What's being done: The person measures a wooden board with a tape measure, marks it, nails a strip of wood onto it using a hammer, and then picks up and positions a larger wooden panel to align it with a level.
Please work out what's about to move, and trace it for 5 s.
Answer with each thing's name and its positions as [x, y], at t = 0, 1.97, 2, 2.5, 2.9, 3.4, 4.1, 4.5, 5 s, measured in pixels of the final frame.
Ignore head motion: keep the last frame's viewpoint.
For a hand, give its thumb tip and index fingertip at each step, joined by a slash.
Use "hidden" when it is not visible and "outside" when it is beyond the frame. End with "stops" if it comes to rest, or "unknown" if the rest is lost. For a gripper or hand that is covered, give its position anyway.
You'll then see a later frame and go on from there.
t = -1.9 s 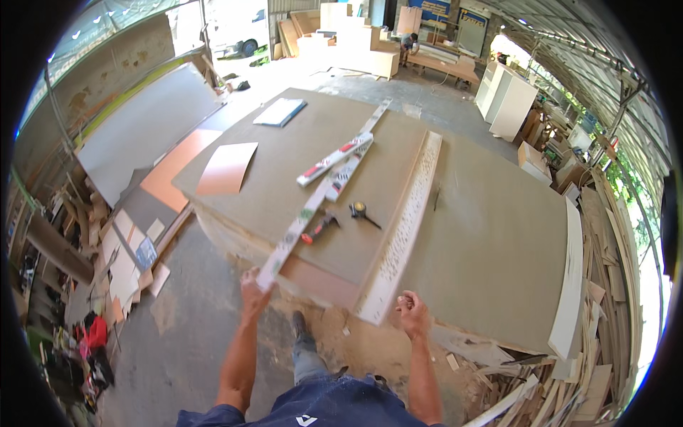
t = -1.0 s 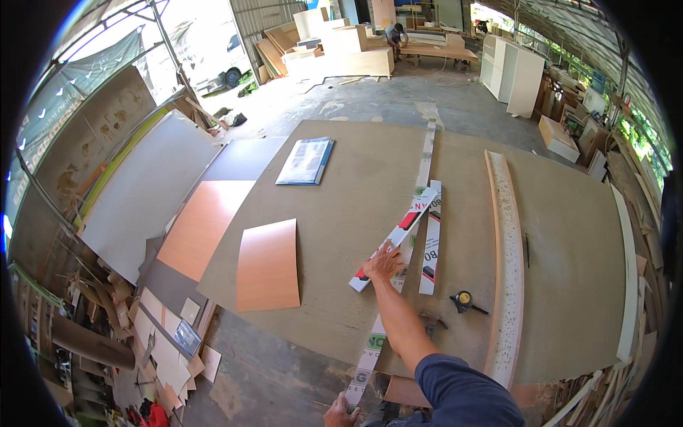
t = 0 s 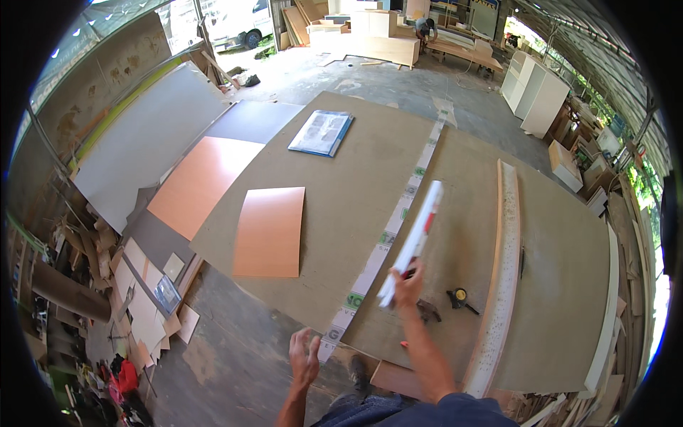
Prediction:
long white trim strip: [392, 228] [404, 224] [405, 225] [461, 277] [561, 316] [592, 382] [584, 370] [581, 376] [581, 376]
short white strips with red print: [417, 237] [237, 230] stops
claw hammer with red and black handle: [425, 315] [425, 315] [425, 315] [425, 315] [425, 315] [425, 315] [425, 315] [425, 315] [411, 312]
black and yellow tape measure: [459, 296] [458, 308] [459, 311] [497, 374] [494, 415] outside outside outside [482, 412]
left hand: [323, 341]/[306, 330] [335, 352]/[320, 326] [334, 353]/[318, 328] [332, 383]/[338, 372] [424, 394]/[440, 369] [509, 412]/[522, 406] [533, 396]/[528, 387] [496, 369]/[500, 357] [401, 315]/[392, 306]
right hand: [390, 272]/[414, 258] [445, 307]/[465, 298] [445, 309]/[465, 301] [477, 366]/[494, 356] [484, 406]/[492, 406] outside outside outside [487, 397]/[482, 397]

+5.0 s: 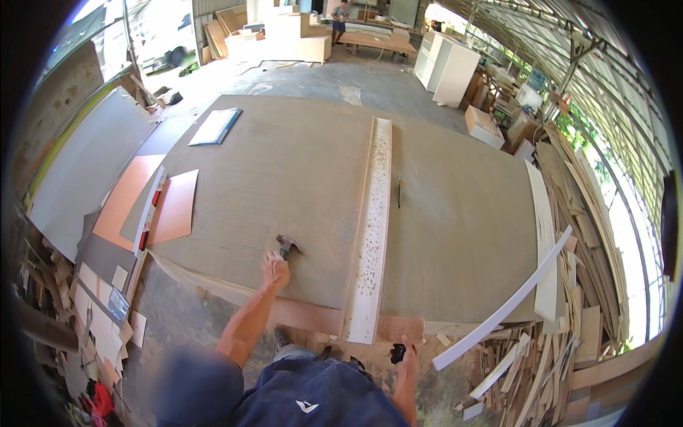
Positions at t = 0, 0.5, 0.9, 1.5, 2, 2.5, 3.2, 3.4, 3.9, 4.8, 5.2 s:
claw hammer with red and black handle: [284, 252] [276, 269] [334, 269] [272, 276] [208, 253] [207, 235] [211, 232] [211, 231] [213, 229] [282, 276] [280, 282]
black and yellow tape measure: [398, 352] [373, 337] [355, 330] hidden hidden [197, 289] [313, 285] [345, 281] stops
T-shaped wooden guide fence: [374, 226] [357, 217] [360, 210] [312, 205] [253, 194] [252, 191] [261, 183] [260, 181] [262, 184] stops
left hand: [286, 263]/[276, 256] [288, 272]/[277, 279] [355, 282]/[334, 281] [294, 298]/[280, 285] [231, 275]/[223, 265] [232, 256]/[223, 247] [231, 250]/[218, 243] [231, 252]/[218, 241] [231, 246]/[224, 238] [236, 256]/[234, 247] [232, 267]/[229, 252]
right hand: [404, 337]/[400, 339] [359, 331]/[375, 313] [342, 332]/[356, 297] [273, 349]/[283, 327] [203, 322]/[218, 290] [204, 304]/[213, 268] [347, 274]/[357, 267] [305, 249]/[312, 243] [217, 234]/[222, 236] [298, 273]/[296, 277] [294, 288]/[293, 290]

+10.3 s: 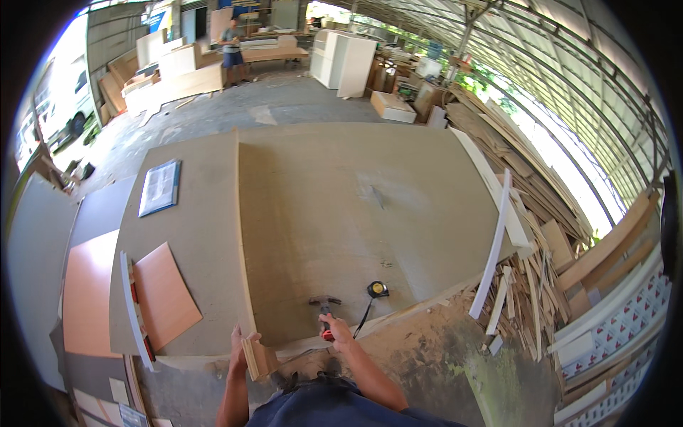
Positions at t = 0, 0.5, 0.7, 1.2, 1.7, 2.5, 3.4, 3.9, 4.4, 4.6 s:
claw hammer with red and black handle: [326, 317] [325, 317] [325, 318] [316, 242] [324, 218] [288, 328] [271, 284] [254, 278] [268, 281] [280, 267]
T-shaped wooden guide fence: [239, 240] [239, 240] [240, 240] [231, 241] [241, 238] [241, 246] [236, 254] [235, 259] [224, 269] [220, 293]
left hand: [258, 336]/[253, 324] [257, 335]/[252, 322] [257, 336]/[252, 321] [253, 339]/[242, 325] [254, 335]/[252, 324] [258, 337]/[254, 324] [258, 361]/[252, 341] [256, 369]/[248, 350] [235, 393]/[232, 372] outside/[229, 407]
right hand: [322, 315]/[321, 319] [322, 319]/[320, 323] [321, 319]/[320, 324] [314, 246]/[340, 212] [323, 227]/[336, 217] [289, 322]/[285, 333] [272, 279]/[265, 289] [257, 273]/[254, 284] [267, 276]/[266, 285] [279, 262]/[273, 270]

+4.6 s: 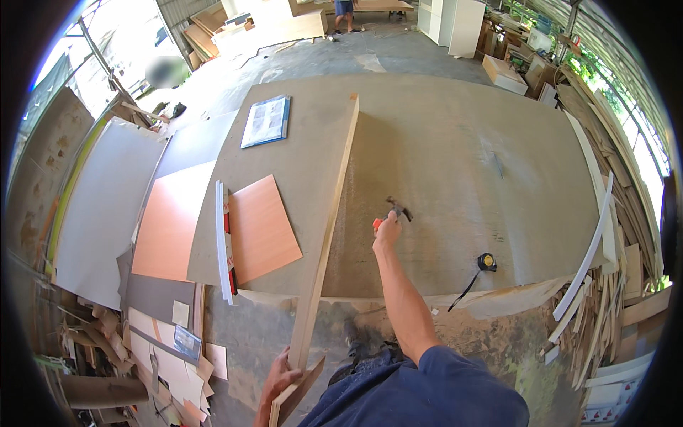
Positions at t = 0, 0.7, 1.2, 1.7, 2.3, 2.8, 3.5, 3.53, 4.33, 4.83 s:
claw hammer with red and black handle: [392, 216] [341, 207] [406, 264] [475, 286] [427, 270] [406, 267] [413, 265] stops
black and yellow tape measure: [487, 263] [487, 263] [487, 263] [487, 263] [487, 263] [487, 263] [487, 264] [486, 263] [493, 239] [496, 238]
T-shaped wooden guide fence: [326, 233] [314, 236] [328, 195] [348, 191] [332, 192] [321, 187] [320, 187] [317, 187] [306, 202] [306, 202]
left hand: [300, 374]/[303, 351] [297, 395]/[298, 374] [327, 312]/[327, 281] [360, 308]/[351, 274] [340, 291]/[312, 276] [333, 282]/[309, 263] [334, 276]/[308, 256] [341, 272]/[317, 253] [469, 248]/[473, 247] [460, 244]/[456, 238]
right hand: [392, 210]/[385, 218] [346, 202]/[343, 211] [407, 264]/[404, 273] [473, 292]/[469, 297] [429, 276]/[424, 281] [408, 271]/[407, 278] [478, 280]/[493, 258] [476, 279]/[490, 258] [491, 248]/[474, 239] [479, 253]/[485, 237]

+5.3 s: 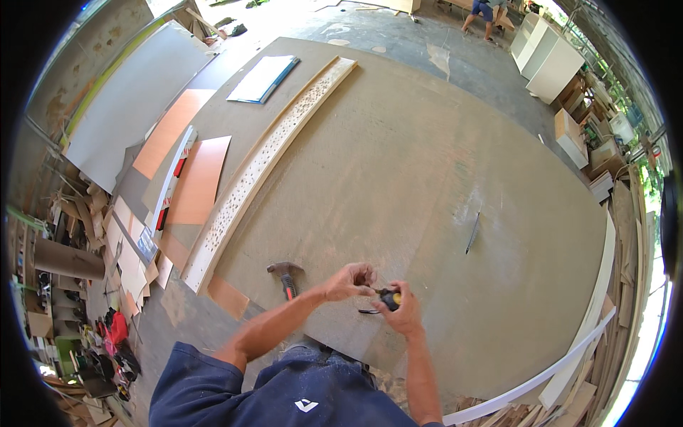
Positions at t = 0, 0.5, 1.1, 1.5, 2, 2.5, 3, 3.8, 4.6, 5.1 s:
black and yellow tape measure: [391, 299] [494, 259] [502, 257] [502, 262] [502, 263] [496, 258] stops
T-shaped wooden guide fence: [255, 169] [269, 150] [266, 144] [256, 146] [258, 146] [251, 139] [250, 134] [248, 132] [242, 129] [242, 128]
left hand: [373, 289]/[372, 284] [279, 153]/[280, 151] [270, 154]/[271, 142] [215, 240]/[201, 234] [215, 244]/[202, 248] [209, 237]/[196, 243] [207, 231]/[193, 238] [206, 229]/[192, 239] [200, 226]/[185, 232] [200, 226]/[184, 231]
right hand: [378, 303]/[397, 285] [491, 274]/[494, 267] [492, 267]/[494, 261] [493, 267]/[496, 261] [493, 265]/[496, 259] [487, 260]/[489, 254] [482, 256]/[485, 251] stops

